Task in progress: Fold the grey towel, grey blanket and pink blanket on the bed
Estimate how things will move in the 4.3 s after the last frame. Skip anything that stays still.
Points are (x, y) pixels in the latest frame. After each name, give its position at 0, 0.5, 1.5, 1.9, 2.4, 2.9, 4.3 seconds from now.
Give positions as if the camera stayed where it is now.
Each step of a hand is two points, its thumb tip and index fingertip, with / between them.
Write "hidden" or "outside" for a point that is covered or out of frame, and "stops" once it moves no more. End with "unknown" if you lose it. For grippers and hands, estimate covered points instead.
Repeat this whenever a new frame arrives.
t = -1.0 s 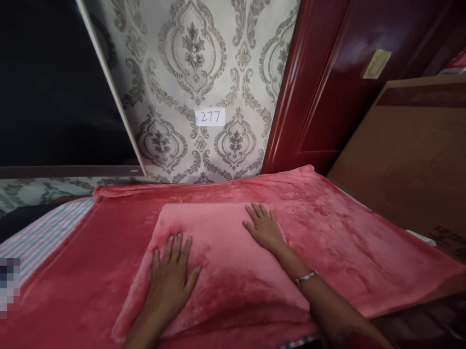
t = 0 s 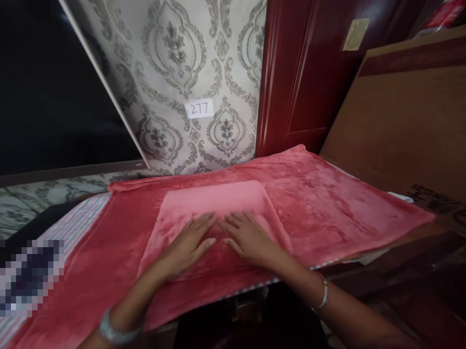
left hand: (213, 238)/(216, 217) (209, 207)/(214, 195) (201, 213)/(198, 199) (202, 214)/(199, 201) (206, 218)/(202, 203) (220, 245)/(219, 223) (185, 206)/(185, 194)
right hand: (224, 240)/(218, 223) (210, 259)/(199, 239) (204, 209)/(201, 197) (239, 192)/(242, 186) (232, 203)/(235, 190) (250, 224)/(250, 207) (201, 209)/(193, 197)

